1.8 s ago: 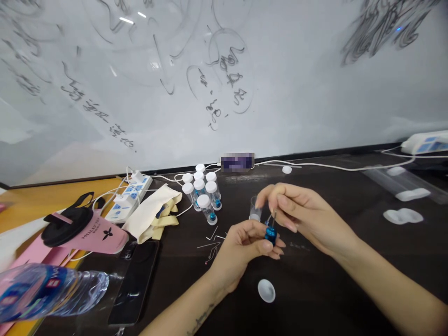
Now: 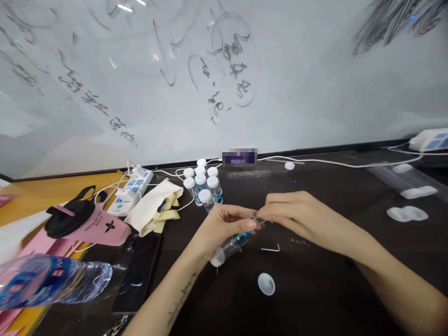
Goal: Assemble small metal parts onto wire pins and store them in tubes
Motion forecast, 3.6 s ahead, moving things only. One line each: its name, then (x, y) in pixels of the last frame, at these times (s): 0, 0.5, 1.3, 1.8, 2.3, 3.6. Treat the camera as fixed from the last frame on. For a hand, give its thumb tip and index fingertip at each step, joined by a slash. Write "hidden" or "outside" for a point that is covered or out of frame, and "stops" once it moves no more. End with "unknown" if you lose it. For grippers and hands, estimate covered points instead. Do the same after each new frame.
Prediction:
blue metal part on a wire pin: (242, 238) (241, 241) (237, 276) (242, 242) (245, 222) hidden
clear tube with white base: (232, 245) (234, 251) (240, 261) (241, 212) stops
left hand: (259, 224)/(262, 218) (248, 214)/(259, 216) (263, 234)/(263, 228) (251, 212)/(243, 198) (250, 211)/(245, 198) (254, 217)/(244, 201)
right hand: (267, 216)/(259, 225) (265, 209)/(261, 214) (278, 237)/(255, 255) (268, 193)/(256, 191) (275, 194)/(261, 188) (274, 206)/(273, 212)

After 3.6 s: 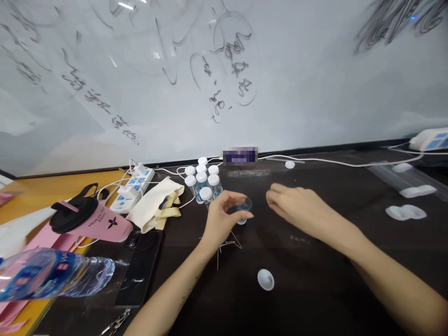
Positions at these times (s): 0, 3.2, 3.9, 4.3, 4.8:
clear tube with white base: (243, 210) (248, 214) (255, 220) (255, 225) (255, 226)
white tube cap: (397, 212) (397, 212) (263, 208) (262, 214) (263, 217)
left hand: (254, 214)/(245, 199) (255, 214)/(248, 199) (266, 224)/(263, 206) (267, 225)/(268, 220) (269, 226)/(269, 221)

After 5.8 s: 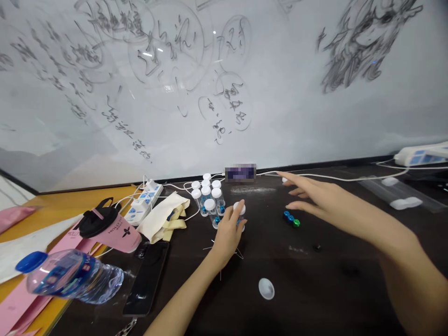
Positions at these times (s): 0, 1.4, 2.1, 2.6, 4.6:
clear tube with white base: (239, 218) (227, 208) stops
white tube cap: (239, 207) (225, 196) stops
white tube cap: (285, 179) (285, 179) (289, 184) hidden (242, 217)
clear tube with white base: (382, 192) (382, 192) (382, 192) (382, 192) (369, 193)
left hand: (244, 220)/(244, 201) (230, 204)/(225, 191) (231, 257)/(237, 251) (223, 250)/(229, 244) (235, 259)/(240, 252)
right hand: (289, 203)/(279, 173) (328, 202)/(315, 179) (288, 188)/(290, 182) (372, 219)/(376, 225) (360, 193)/(366, 189)

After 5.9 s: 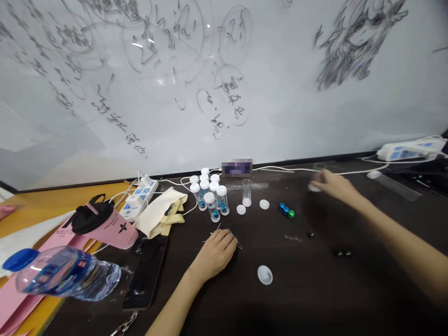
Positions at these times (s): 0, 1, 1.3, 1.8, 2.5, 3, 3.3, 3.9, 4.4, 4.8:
clear tube with white base: (317, 177) (255, 186) stops
clear tube with white base: (393, 185) (382, 182) (338, 180) (270, 186) stops
green metal part on a wire pin: (291, 214) (291, 214) (291, 214) (291, 214) (293, 214) (257, 245) stops
white cap holding tiny screws: (265, 274) (265, 274) (265, 274) (257, 276) (262, 293) stops
left hand: (234, 248)/(238, 241) (248, 263)/(249, 250) (276, 297)/(263, 260) (264, 289)/(259, 272) (254, 278)/(249, 260) (229, 245)/(229, 243) (230, 245)/(230, 246) (250, 262)/(252, 266) (228, 243)/(229, 242) (214, 232)/(219, 235)
right hand: (312, 181)/(316, 179) (382, 178)/(390, 180) (339, 180)/(345, 176) (268, 184)/(265, 172) (289, 215)/(290, 219) (258, 246)/(253, 236) (267, 239)/(260, 233) (266, 257)/(258, 259) (265, 235)/(268, 244) (262, 237)/(262, 242)

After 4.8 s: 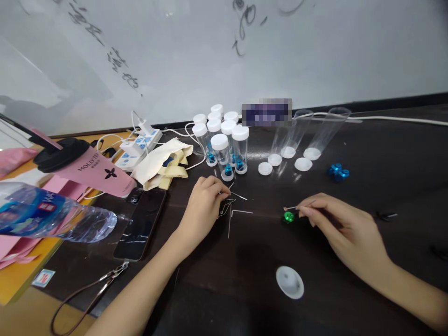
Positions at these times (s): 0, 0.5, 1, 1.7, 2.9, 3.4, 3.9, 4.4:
white cap holding tiny screws: (290, 282) (290, 282) (290, 282) (290, 282) (276, 252) (270, 247) (271, 248) (269, 240)
wire pin with copper-colored tip: (291, 208) (285, 209) (284, 202) stops
small silver hex key: (242, 212) (242, 212) (257, 224) (295, 263) (289, 250) (283, 244) (278, 247) (276, 242)
left hand: (225, 192)/(231, 197) (232, 200)/(234, 205) (247, 217)/(250, 224) (303, 277)/(284, 256) (289, 275)/(285, 249) (287, 271)/(277, 243) (288, 270)/(278, 245) (288, 261)/(275, 236)
right hand: (303, 209)/(301, 216) (304, 209)/(298, 207) (315, 253)/(298, 252) (305, 257)/(301, 264) (304, 244)/(294, 251) (296, 237)/(291, 246) (297, 245)/(285, 247) (295, 243)/(282, 242)

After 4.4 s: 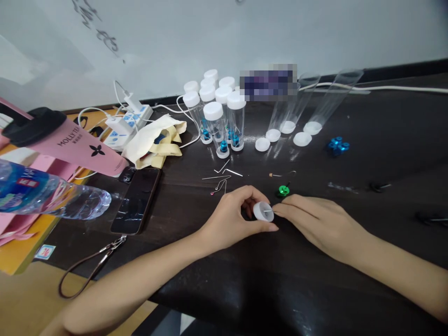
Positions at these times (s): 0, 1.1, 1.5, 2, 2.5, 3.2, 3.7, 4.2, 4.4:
green metal part on a wire pin: (283, 191) (281, 192) (281, 184) (274, 178) (274, 179) (275, 180) stops
white cap holding tiny screws: (263, 212) (275, 228) stops
small silver hex key: (270, 210) (320, 178) (306, 178) (294, 179) (286, 181) (286, 184) (285, 185) (287, 184) (288, 183)
left hand: (281, 229)/(269, 208) (286, 195)/(290, 191) (290, 192)/(285, 187) (287, 185)/(281, 183) (285, 185)/(286, 177) (286, 186)/(285, 181) stops
right hand: (289, 212)/(276, 213) (317, 184)/(316, 188) (308, 185)/(307, 190) (300, 186)/(300, 190) (295, 187)/(294, 192) (294, 189)/(293, 196) (296, 191)/(291, 197) (301, 189)/(292, 192) (300, 189)/(291, 192)

